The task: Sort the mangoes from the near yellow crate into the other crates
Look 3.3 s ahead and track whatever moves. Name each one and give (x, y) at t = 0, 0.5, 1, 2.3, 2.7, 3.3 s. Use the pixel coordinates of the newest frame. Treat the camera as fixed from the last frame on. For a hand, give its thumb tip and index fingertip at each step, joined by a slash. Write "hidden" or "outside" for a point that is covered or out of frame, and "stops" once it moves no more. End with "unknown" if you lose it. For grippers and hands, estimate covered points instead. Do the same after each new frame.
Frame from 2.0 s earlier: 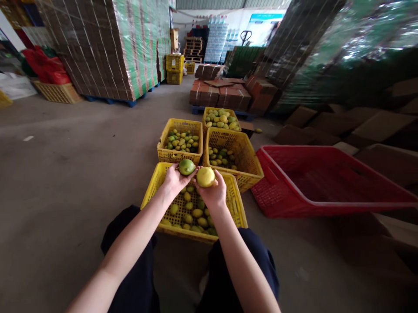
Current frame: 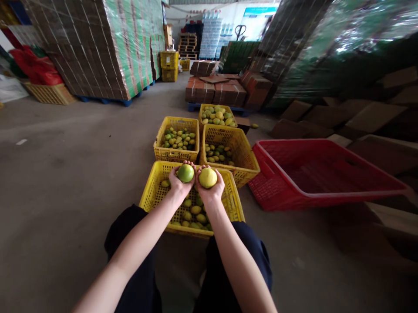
round green mango: (185, 173) (185, 172) (177, 298) hidden hidden hidden
round yellow mango: (208, 177) (211, 178) (254, 188) (222, 195) (219, 200) (223, 145)
left hand: (181, 167)/(183, 159) (182, 166)/(183, 161) (197, 253)/(193, 260) unknown
right hand: (213, 168)/(211, 166) (217, 170)/(214, 166) (262, 183)/(259, 178) (227, 187)/(226, 187) (221, 192)/(219, 193) (240, 166)/(234, 165)

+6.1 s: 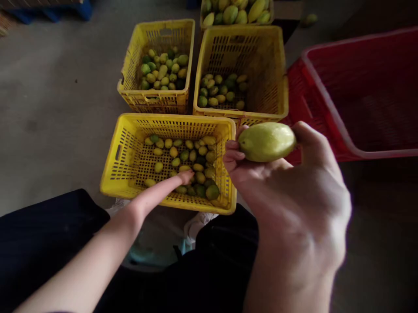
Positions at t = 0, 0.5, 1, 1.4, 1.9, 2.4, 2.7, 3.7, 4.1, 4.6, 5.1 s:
oblong yellow-green mango: (266, 142) (263, 143) (179, 151) (165, 141) (147, 154) (119, 149) (117, 145) (140, 156) (148, 151) (127, 172) (124, 169)
pale yellow-green mango: hidden (178, 155) (119, 149) (121, 140) (117, 150) (120, 139) (101, 144) (108, 149) (109, 150) (83, 163) (94, 154)
right hand: (289, 119)/(278, 123) (263, 124)/(267, 121) (153, 162)/(180, 129) (150, 148)/(163, 119) (133, 160)/(162, 152) (116, 156)/(130, 136) (118, 148)/(132, 135) (136, 128)/(132, 136) (151, 120)/(137, 132) (120, 136)/(118, 155) (124, 136)/(114, 148)

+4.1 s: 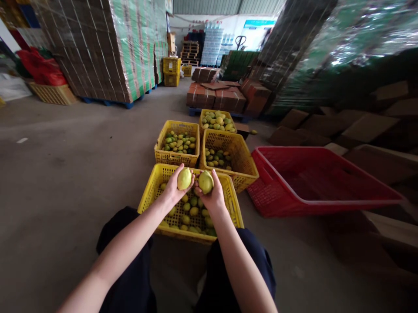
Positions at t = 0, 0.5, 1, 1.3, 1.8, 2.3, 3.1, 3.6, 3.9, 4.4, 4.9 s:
oblong yellow-green mango: (206, 182) (203, 188) (202, 187) (199, 177) (202, 175) (193, 174) (180, 172) (183, 173) (183, 176) (189, 175) (189, 175)
pale yellow-green mango: (184, 179) (182, 181) (181, 179) (180, 171) (180, 178) (182, 186) (194, 175) (207, 178) stops
left hand: (184, 165)/(187, 168) (184, 165)/(184, 171) (182, 165)/(182, 167) (173, 164)/(181, 159) (179, 168)/(182, 163) unknown
right hand: (210, 168)/(202, 172) (204, 172)/(199, 180) (206, 172)/(199, 177) (206, 175)/(204, 170) (208, 172)/(204, 164) (174, 193)/(178, 175) (188, 180)/(195, 166) (211, 169)/(207, 169) (214, 172)/(209, 168) (217, 174)/(213, 168) (217, 173)/(211, 166)

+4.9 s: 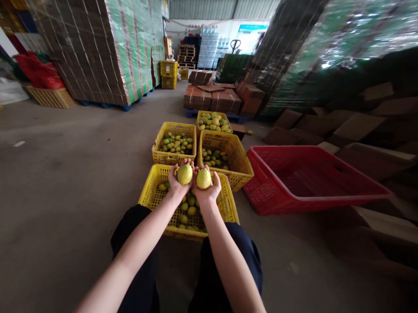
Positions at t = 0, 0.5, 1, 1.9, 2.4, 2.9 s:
oblong yellow-green mango: (185, 174) (185, 170) (184, 171) (190, 140) hidden hidden
pale yellow-green mango: (204, 178) (202, 173) (205, 178) (242, 192) (196, 221) (218, 147)
left hand: (178, 165)/(184, 157) (177, 163)/(184, 154) (179, 162)/(186, 155) (152, 152)/(153, 154) (173, 199)/(167, 193) (171, 194)/(166, 192)
right hand: (212, 172)/(206, 165) (216, 170)/(206, 162) (216, 171)/(209, 166) (248, 187)/(244, 179) (190, 211)/(190, 213) (240, 166)/(238, 163)

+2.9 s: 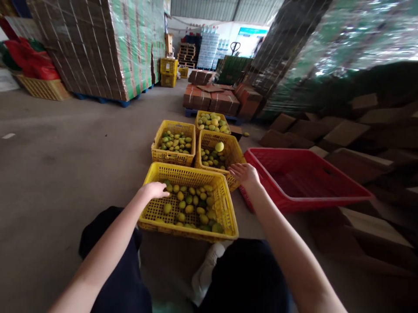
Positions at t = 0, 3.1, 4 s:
small green mango: hidden (221, 175) (224, 167)
right hand: (239, 167)/(238, 163) (223, 169)/(224, 171) (218, 173)/(228, 165)

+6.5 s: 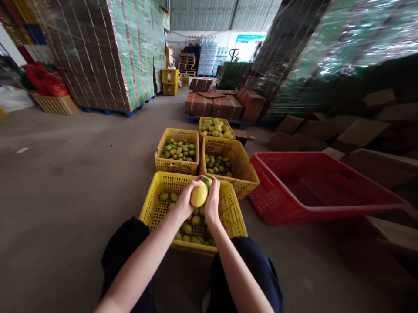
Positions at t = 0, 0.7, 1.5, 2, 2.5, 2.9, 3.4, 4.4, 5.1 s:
small green mango: (206, 182) (180, 182) (185, 178) (192, 185) (191, 177) (188, 171) (180, 178) (182, 187) (183, 187)
oval yellow mango: (199, 195) (187, 192) (201, 185) (203, 184) (205, 184) (206, 181) (201, 190) (202, 193) (208, 194)
left hand: (197, 179)/(201, 176) (176, 168)/(181, 176) (179, 169)/(185, 169) (187, 171)/(193, 191) (192, 169)/(192, 174) (185, 169)/(188, 166) (178, 169)/(185, 173) (184, 176)/(191, 180) (182, 179)/(188, 179)
right hand: (215, 181)/(206, 177) (176, 199)/(186, 180) (190, 188)/(199, 176) unknown

